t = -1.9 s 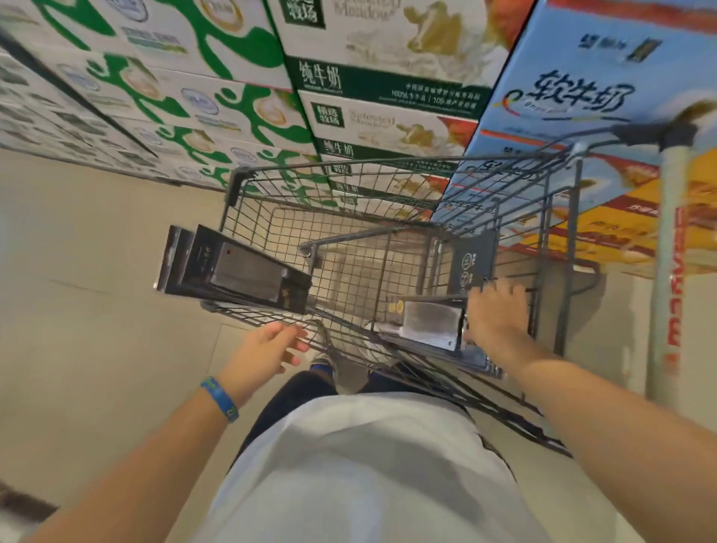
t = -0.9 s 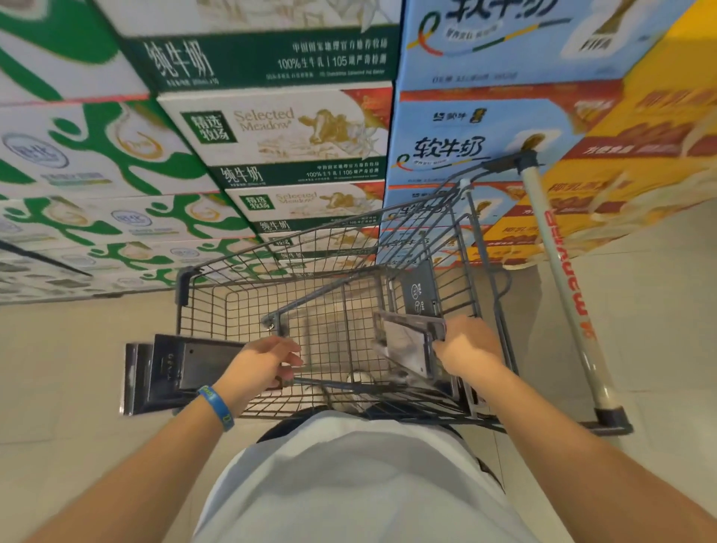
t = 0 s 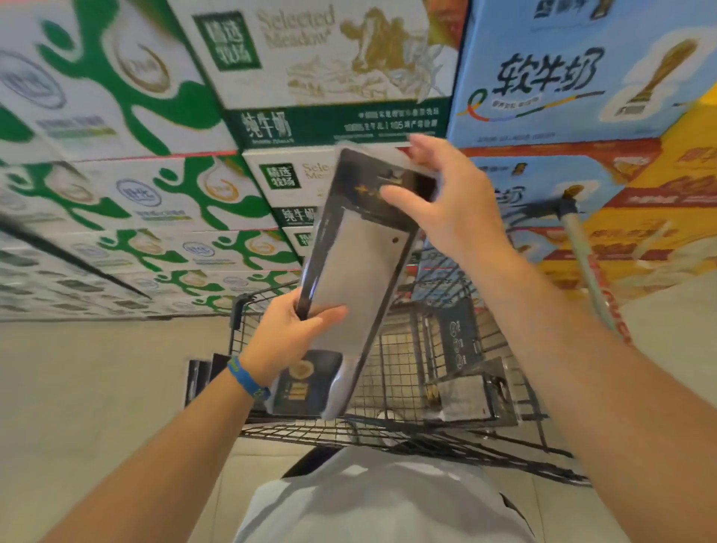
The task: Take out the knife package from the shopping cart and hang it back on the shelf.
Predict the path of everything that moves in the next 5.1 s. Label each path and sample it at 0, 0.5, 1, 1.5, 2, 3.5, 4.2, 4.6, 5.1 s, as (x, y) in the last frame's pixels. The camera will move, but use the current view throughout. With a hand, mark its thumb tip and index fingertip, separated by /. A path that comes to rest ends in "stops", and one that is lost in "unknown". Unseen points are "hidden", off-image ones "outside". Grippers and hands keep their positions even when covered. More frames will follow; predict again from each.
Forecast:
packaged steel-handled cleaver: (350, 280) (287, 341) (238, 410) outside hidden hidden hidden hidden hidden
packaged steel-handled cleaver: hidden (243, 376) outside outside hidden hidden hidden hidden hidden
left hand: (341, 311)/(342, 299) (233, 350)/(238, 349) outside outside unknown
right hand: (380, 194)/(407, 147) (286, 346)/(294, 324) (233, 416)/(257, 408) outside unknown

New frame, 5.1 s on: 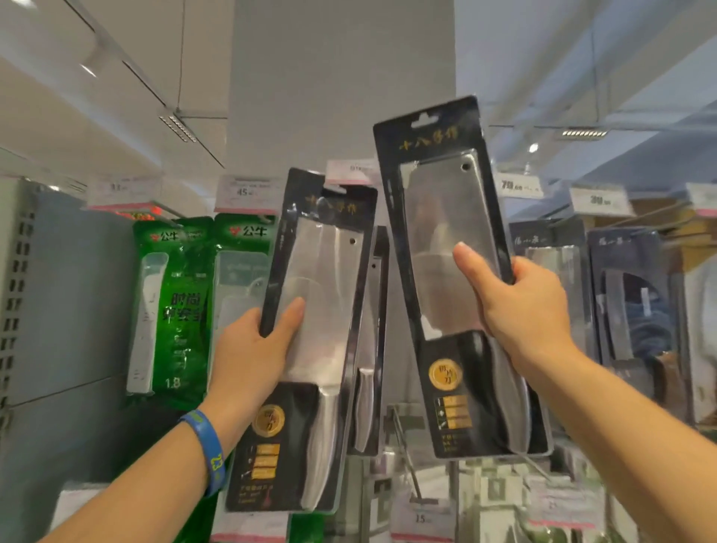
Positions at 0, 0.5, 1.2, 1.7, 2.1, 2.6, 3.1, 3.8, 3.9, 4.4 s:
packaged steel-handled cleaver: (459, 280) (467, 325) (454, 353) (446, 332) (455, 326) (389, 343) (357, 344) (369, 350) stops
packaged steel-handled cleaver: (311, 336) (318, 363) (328, 358) (335, 352) (357, 344) (327, 368) hidden hidden hidden hidden
white and pink price tag holder: (352, 172) (352, 172) (352, 172) (364, 163) (362, 171) (363, 163) (363, 166) (363, 169) stops
left hand: (300, 302)/(293, 331) (305, 324)/(293, 358) (325, 303)/(312, 336) (332, 306)/(317, 322) (354, 276)/(317, 255) (358, 166)/(354, 160) (362, 166)/(352, 160) (362, 170)/(351, 161) (363, 169)/(352, 162) (361, 177)/(351, 162)
right hand: (463, 248)/(493, 297) (473, 289)/(506, 340) (463, 325)/(499, 373) (451, 292)/(475, 339) (455, 291)/(485, 341) (390, 310)/(401, 327) (353, 285)/(370, 317) (375, 283)/(390, 324) (373, 281)/(389, 319) (366, 282)/(385, 300)

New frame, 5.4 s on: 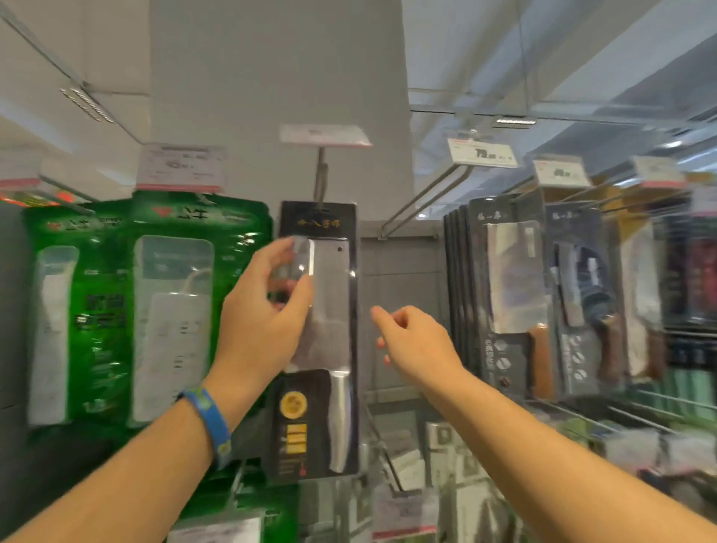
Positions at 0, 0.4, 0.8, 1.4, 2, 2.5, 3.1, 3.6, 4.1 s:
left hand: (313, 280)/(307, 250) outside outside unknown
right hand: (378, 308)/(385, 333) outside unknown

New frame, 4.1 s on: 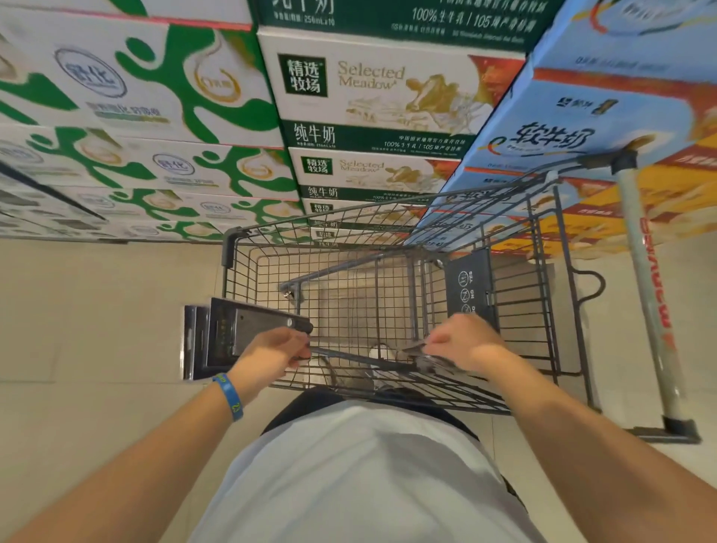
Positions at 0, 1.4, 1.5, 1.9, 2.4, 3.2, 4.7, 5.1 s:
packaged steel-handled cleaver: (439, 358) (361, 309) (363, 312) (377, 313) (398, 318) (598, 125) outside hidden
packaged black-handled cleaver: (255, 334) (258, 334) (262, 331) (262, 338) (288, 327) outside outside outside
left hand: (305, 337)/(308, 340) (235, 326)/(209, 307) (242, 324)/(213, 304) (257, 332)/(240, 319) (282, 322)/(268, 342) outside unknown
right hand: (423, 349)/(427, 356) (350, 319)/(360, 301) (357, 322)/(369, 306) (371, 319)/(391, 316) (391, 336)/(404, 330) (653, 131)/(621, 111) unknown

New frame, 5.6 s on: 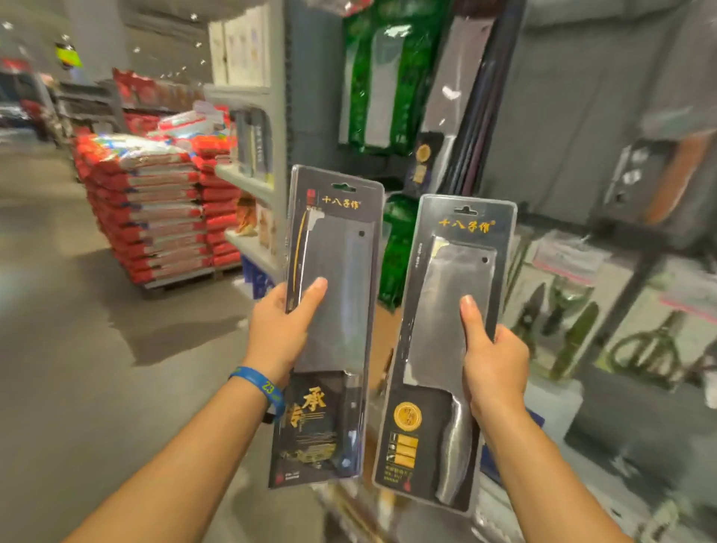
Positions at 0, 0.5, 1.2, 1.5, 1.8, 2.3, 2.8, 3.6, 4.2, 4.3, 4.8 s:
packaged steel-handled cleaver: (446, 349) (553, 206) (680, 4) outside outside outside outside outside outside (709, 37) outside
packaged black-handled cleaver: (329, 327) (421, 160) (484, 96) (495, 77) (480, 127) (499, 71) (506, 90) (491, 90) (509, 113) (516, 116) (555, 72)
left hand: (321, 283)/(320, 288) (423, 102)/(422, 134) (496, 30)/(491, 74) (512, 7)/(503, 48) (506, 50)/(490, 95) outside/(506, 39) (535, 4)/(525, 47) outside/(523, 30) (532, 14)/(523, 58) (539, 21)/(525, 66) (549, 61)/(525, 50)
right hand: (469, 298)/(480, 348) (583, 121)/(596, 185) outside outside outside outside outside outside outside outside outside

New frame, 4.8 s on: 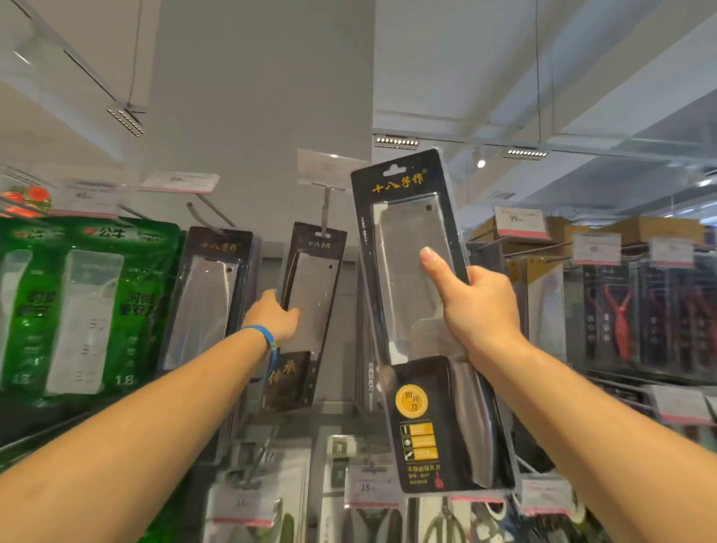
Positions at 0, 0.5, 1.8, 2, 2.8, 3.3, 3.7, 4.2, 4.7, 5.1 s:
packaged steel-handled cleaver: (428, 322) (354, 319) (209, 355) (203, 355) (233, 351) (216, 339) (216, 339) hidden hidden hidden
white and pink price tag holder: (179, 181) (179, 181) (179, 171) (176, 171) (175, 184) (151, 182) hidden hidden hidden hidden
white 79 price tag holder: (330, 169) (406, 203) (406, 203) (406, 203) (406, 203) (406, 203) (406, 203) hidden hidden hidden
left hand: (297, 306)/(269, 292) (216, 259)/(219, 261) (175, 169)/(167, 179) (174, 167)/(162, 180) (172, 181)/(178, 178) (208, 319)/(222, 309) (362, 499)/(368, 509) unknown
right hand: (428, 246)/(462, 293) (364, 265)/(393, 313) (198, 293)/(240, 272) (192, 292)/(238, 271) (222, 300)/(260, 288) (256, 370)/(254, 371) outside unknown

